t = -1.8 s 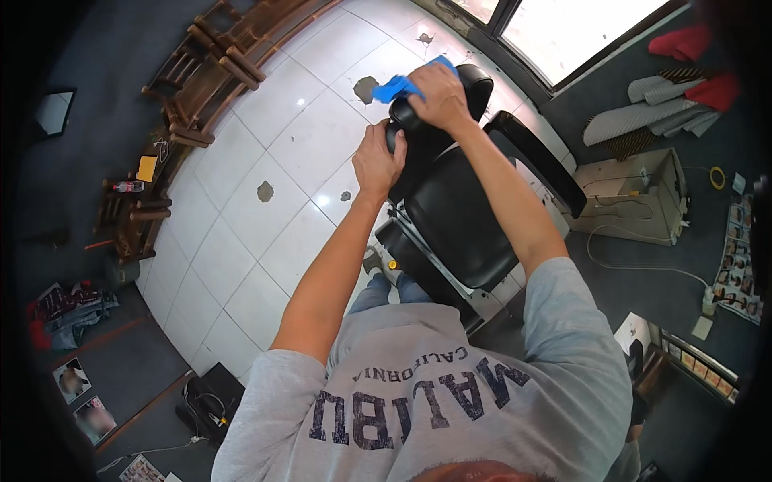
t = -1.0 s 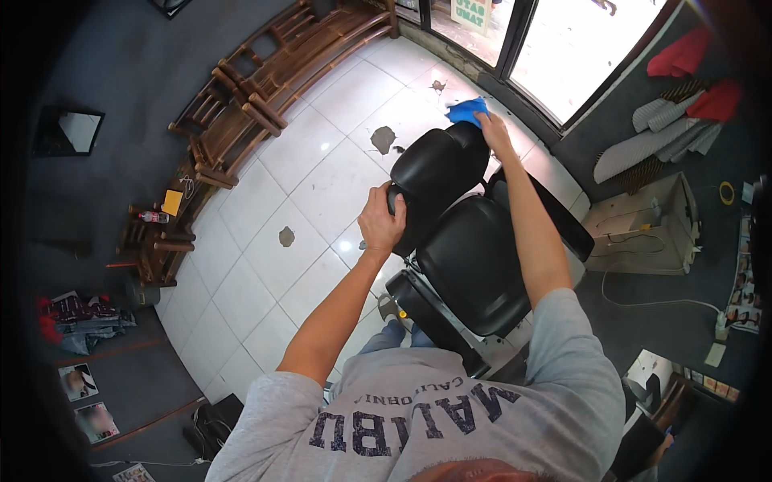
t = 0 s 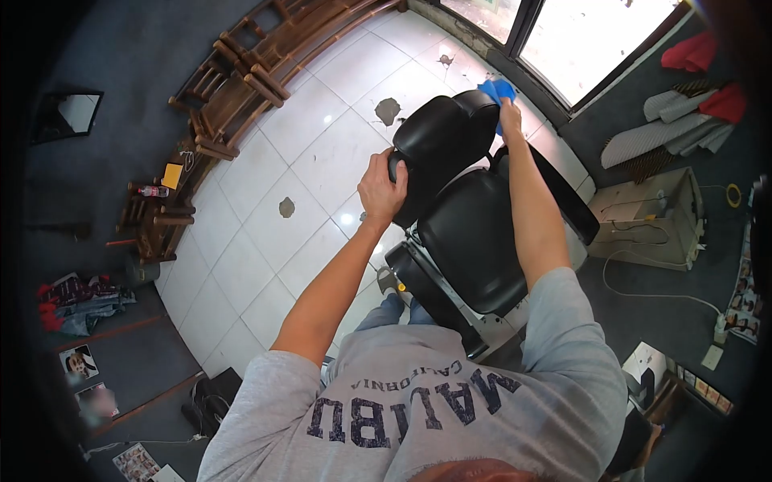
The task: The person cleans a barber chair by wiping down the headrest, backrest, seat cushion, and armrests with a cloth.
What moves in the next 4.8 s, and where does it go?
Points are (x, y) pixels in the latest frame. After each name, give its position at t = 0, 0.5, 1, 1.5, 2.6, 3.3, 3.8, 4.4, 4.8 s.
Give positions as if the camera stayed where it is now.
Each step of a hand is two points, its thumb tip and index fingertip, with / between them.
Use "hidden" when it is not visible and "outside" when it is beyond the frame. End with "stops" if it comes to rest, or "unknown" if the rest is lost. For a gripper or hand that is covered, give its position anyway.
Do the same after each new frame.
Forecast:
blue cleaning cloth: (497, 92) (485, 84) (505, 114) (476, 85) (397, 248) (471, 340) (433, 326) (572, 231) (554, 179)
black barber chair backrest: (440, 147) (443, 148) (442, 147) (443, 147) (443, 160) (433, 172) (435, 173) (450, 167) (454, 161)
right hand: (503, 98)/(500, 103) (492, 81)/(494, 81) (505, 112)/(501, 118) (492, 86)/(491, 86) (405, 265)/(398, 245) (477, 360)/(474, 347) (442, 339)/(446, 327) (571, 231)/(578, 225) (556, 192)/(551, 174)

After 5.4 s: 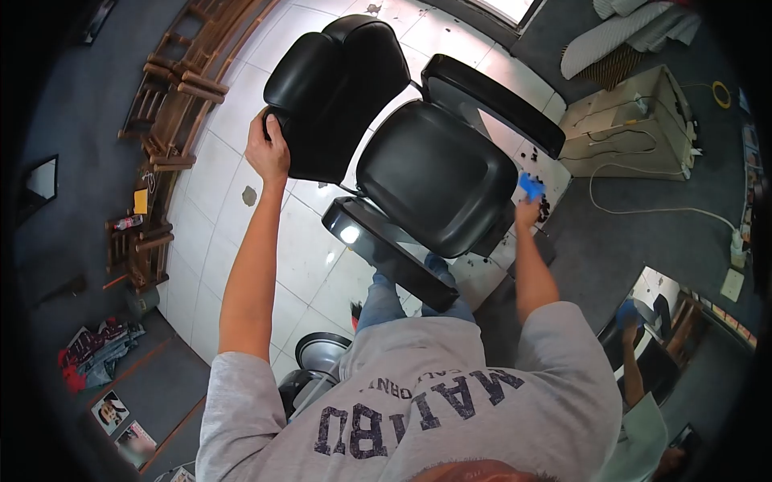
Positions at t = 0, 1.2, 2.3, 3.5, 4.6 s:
blue cleaning cloth: (531, 187) (343, 303) (347, 247) (345, 247) (304, 252)
left hand: (271, 115)/(269, 109) (294, 121)/(272, 114) (314, 85)/(313, 48) (326, 65)/(317, 34) (322, 74)/(316, 34)
right hand: (523, 197)/(532, 191) (343, 283)/(346, 282) (373, 227)/(369, 236) (368, 221)/(366, 230) (318, 226)/(325, 235)

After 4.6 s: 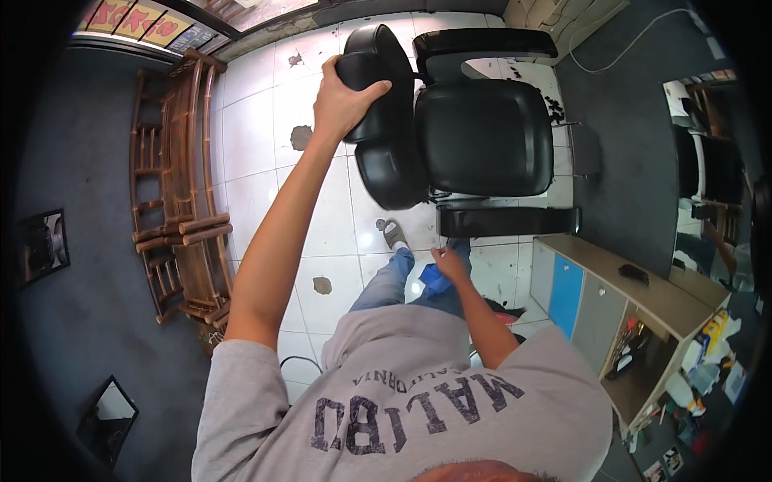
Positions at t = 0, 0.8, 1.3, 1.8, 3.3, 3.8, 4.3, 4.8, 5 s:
blue cleaning cloth: (434, 280) (480, 252) (475, 255) (471, 256) (469, 165) (414, 196) (505, 198) (463, 194) (411, 201)
black barber chair backrest: (386, 120) (356, 136) (335, 149) (331, 156) (327, 161) stops
left hand: (388, 86)/(337, 63) (327, 113)/(294, 93) (286, 133)/(268, 121) (273, 151)/(264, 152) (400, 265)/(389, 259) (465, 228)/(423, 221) stops
right hand: (431, 248)/(440, 252) (479, 221)/(499, 210) (475, 224)/(495, 212) (473, 222)/(493, 212) (477, 172)/(472, 163) (424, 201)/(417, 198) (500, 199)/(503, 196) (463, 202)/(465, 199) (430, 205)/(419, 200)

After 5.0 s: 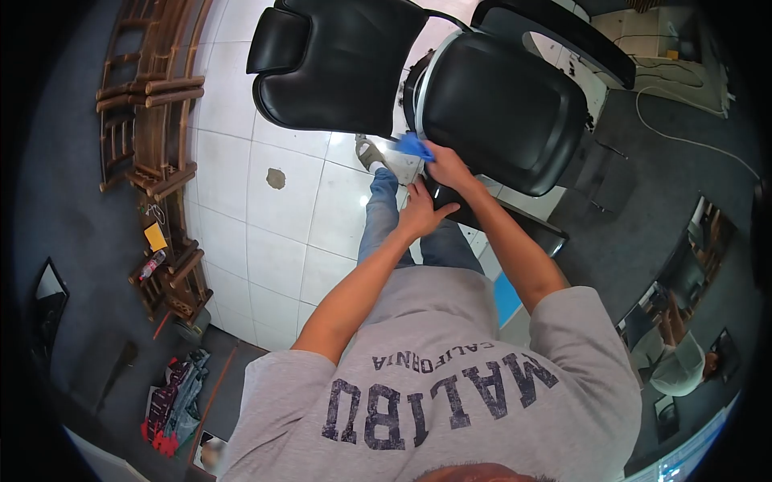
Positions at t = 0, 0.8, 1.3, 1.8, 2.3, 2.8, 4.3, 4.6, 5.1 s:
blue cleaning cloth: (414, 147) (462, 171) (580, 127) (407, 131) (474, 98) (457, 33) (455, 18) (453, 24) (449, 35)
left hand: (457, 206)/(416, 176) (457, 206)/(416, 175) (457, 207)/(415, 176) (438, 185)/(404, 165) (467, 90)/(459, 83) (451, 32)/(459, 29) (447, 38)/(456, 30) (444, 42)/(444, 38) (450, 33)/(449, 28)
right hand: (432, 161)/(422, 149) (470, 173)/(469, 169) (577, 143)/(585, 133) (424, 122)/(417, 111) (468, 151)/(476, 143) (471, 166)/(472, 172) stops

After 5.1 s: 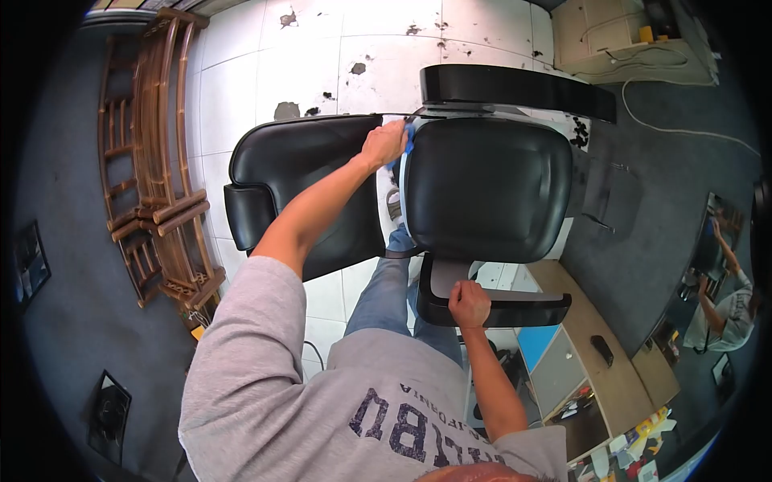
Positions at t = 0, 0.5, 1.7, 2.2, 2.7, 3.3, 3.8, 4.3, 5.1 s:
blue cleaning cloth: (408, 139) (456, 122) (505, 227) (541, 114) (527, 119) (540, 118) (550, 117) (560, 120) (431, 117)
left hand: (408, 136)/(406, 128) (442, 125)/(434, 122) (502, 265)/(510, 243) (487, 193)/(453, 166) (486, 188)/(446, 165) stops
right hand: (459, 283)/(462, 289) (459, 283)/(462, 290) (511, 235)/(497, 229) (537, 121)/(543, 115) (523, 115)/(519, 109) (530, 110)/(531, 105) (529, 106)/(529, 102) (550, 111)/(550, 106) (437, 125)/(446, 113)

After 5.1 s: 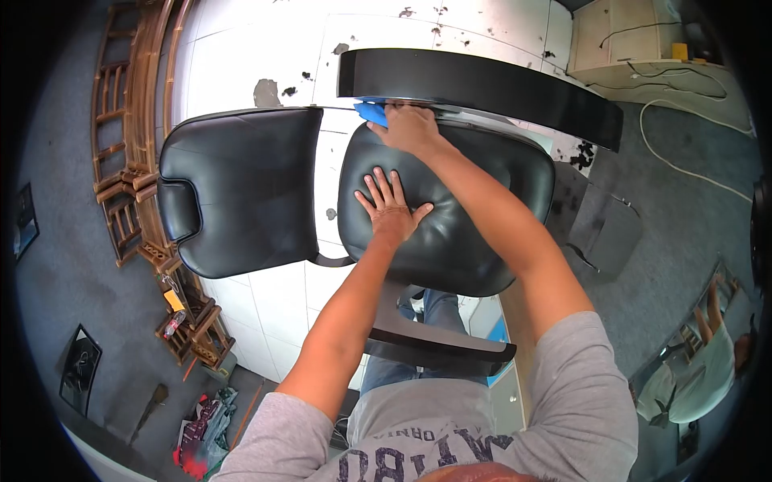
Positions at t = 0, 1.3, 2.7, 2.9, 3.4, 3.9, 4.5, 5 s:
blue cleaning cloth: (372, 113) (409, 114) (565, 151) (566, 140) (573, 173) (557, 171) (502, 240) (457, 288)
right hand: (375, 125)/(394, 109) (403, 140)/(394, 123) (575, 149)/(567, 143) (575, 144)/(568, 137) (591, 184)/(587, 169) (556, 203)/(557, 181) (492, 315)/(487, 307) (456, 307)/(467, 297)

